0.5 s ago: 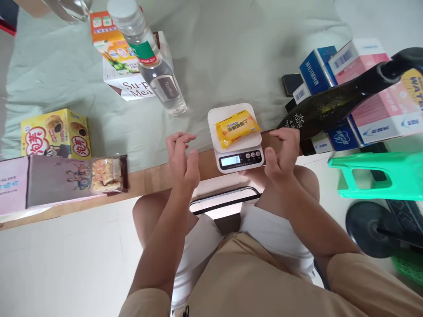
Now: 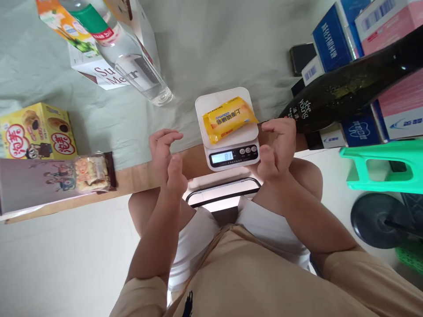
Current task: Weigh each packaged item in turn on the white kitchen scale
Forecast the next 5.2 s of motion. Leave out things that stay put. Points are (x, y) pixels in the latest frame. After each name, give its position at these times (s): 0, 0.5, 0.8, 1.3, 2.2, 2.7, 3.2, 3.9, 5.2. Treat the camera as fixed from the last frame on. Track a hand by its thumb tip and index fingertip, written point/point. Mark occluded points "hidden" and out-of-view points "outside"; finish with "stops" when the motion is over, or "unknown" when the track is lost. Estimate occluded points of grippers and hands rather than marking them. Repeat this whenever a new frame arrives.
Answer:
yellow soap packet: (229, 119) (229, 119) (229, 119) (226, 121) outside hidden hidden hidden hidden
pastry in clear wrapper: (92, 173) (92, 173) (92, 173) (92, 173) (92, 173) (92, 173) (92, 173) (90, 172) (227, 118)
left hand: (177, 154)/(183, 137) (174, 159)/(183, 141) (175, 157)/(183, 140) (168, 157)/(177, 138) (164, 152)/(169, 137) (167, 149)/(165, 135) (132, 166)/(137, 145) outside/(56, 220) unknown
right hand: (263, 147)/(255, 128) (258, 143)/(250, 124) (259, 144)/(256, 126) (241, 131)/(218, 110) outside outside (329, 199)/(318, 191) (93, 200)/(78, 165) (238, 143)/(229, 104)

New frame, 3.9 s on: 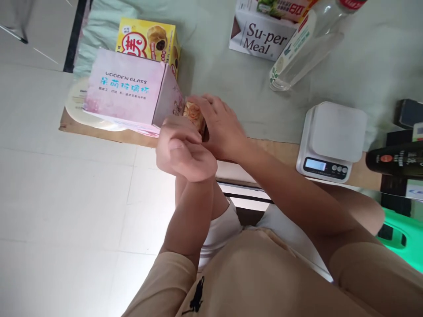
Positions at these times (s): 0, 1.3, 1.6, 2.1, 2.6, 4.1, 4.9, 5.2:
pastry in clear wrapper: (194, 114) (357, 127) (357, 127) (357, 127) (357, 127) (341, 121) outside outside
right hand: (184, 143)/(185, 102) (361, 153)/(386, 117) (393, 155)/(405, 120) (390, 147)/(406, 118) (384, 147)/(398, 119) (331, 133)/(356, 105) outside outside

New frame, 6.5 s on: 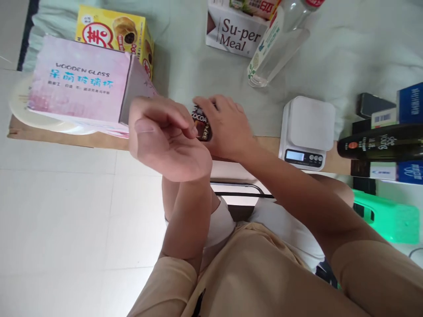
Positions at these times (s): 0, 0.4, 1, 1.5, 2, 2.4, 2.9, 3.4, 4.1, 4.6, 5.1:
brown cocoa snack packet: (201, 122) (326, 125) (318, 122) (318, 122) (316, 121) (340, 128) (371, 207) outside hidden hidden hidden
pink Wooden Glass box: (86, 85) (86, 85) (86, 85) (86, 85) (86, 85) (86, 85) (86, 85) (86, 85) (86, 85) (86, 85) (129, 79)
left hand: (116, 112)/(186, 136) (287, 111)/(263, 135) (320, 109)/(290, 130) (318, 117)/(294, 132) (306, 138)/(311, 113) (314, 142)/(335, 104) (358, 203)/(414, 176) (354, 180)/(371, 140) (364, 132)/(329, 113) (106, 89)/(109, 65) (186, 94)/(172, 67)
right hand: (190, 138)/(195, 103) (302, 136)/(332, 111) (365, 150)/(359, 128) (367, 150)/(355, 130) (366, 149)/(355, 128) (340, 143)/(345, 123) (364, 212)/(366, 192) outside (377, 191)/outside (154, 141)/(154, 83) (148, 143)/(159, 61)

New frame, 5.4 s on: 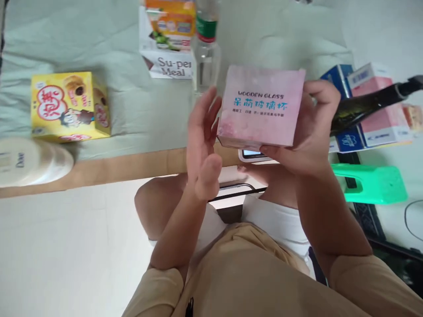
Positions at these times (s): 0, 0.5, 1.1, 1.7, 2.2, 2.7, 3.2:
pink Wooden Glass box: (261, 107) (292, 89) (289, 92) stops
left hand: (217, 162)/(220, 97) (268, 145)/(264, 98) (242, 121)/(235, 106) (231, 115)/(231, 134) (233, 116)/(232, 134) (232, 122)/(234, 138) (237, 128)/(240, 131)
right hand: (258, 151)/(292, 94) (298, 119)/(315, 75) (301, 128)/(314, 93) (306, 133)/(314, 97) (305, 131)/(310, 100) stops

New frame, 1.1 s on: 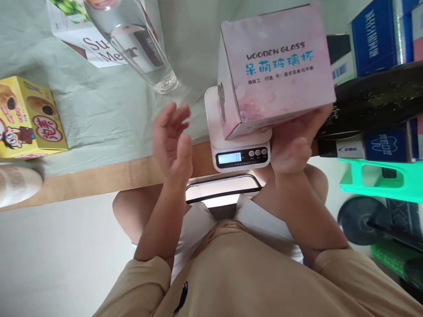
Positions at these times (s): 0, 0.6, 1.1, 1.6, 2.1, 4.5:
left hand: (186, 137)/(183, 109) (171, 128)/(191, 145) (173, 131)/(192, 146) (185, 133)/(197, 149) (179, 150)/(204, 140) (135, 125)/(169, 119)
right hand: (288, 140)/(322, 69) (298, 147)/(321, 78) (298, 141)/(313, 85) (293, 144)/(309, 88) (293, 140)/(307, 86) unknown

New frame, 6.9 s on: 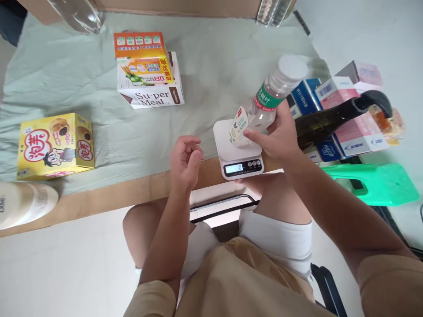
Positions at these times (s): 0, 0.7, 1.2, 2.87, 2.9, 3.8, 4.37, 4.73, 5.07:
clear bottle with green label: (261, 107) (259, 102) (259, 102) (341, 13) (340, 15) (286, 33) stops
orange carton: (142, 57) (142, 57) (142, 57) (142, 57) (142, 57) (142, 57) (143, 64) (199, 103) (242, 130)
left hand: (199, 151)/(199, 145) (213, 141)/(203, 146) (206, 139)/(195, 145) (167, 145)/(156, 137) (166, 144)/(156, 136) (166, 147)/(155, 138) (156, 150)/(146, 141) (173, 148)/(165, 138) (211, 149)/(221, 127)
right hand: (240, 137)/(253, 102) (275, 146)/(275, 119) (269, 145)/(270, 119) (338, 4)/outside (338, 4)/outside (224, 59)/(218, 11) (153, 87)/(138, 47) (199, 129)/(189, 87) (236, 154)/(244, 112)

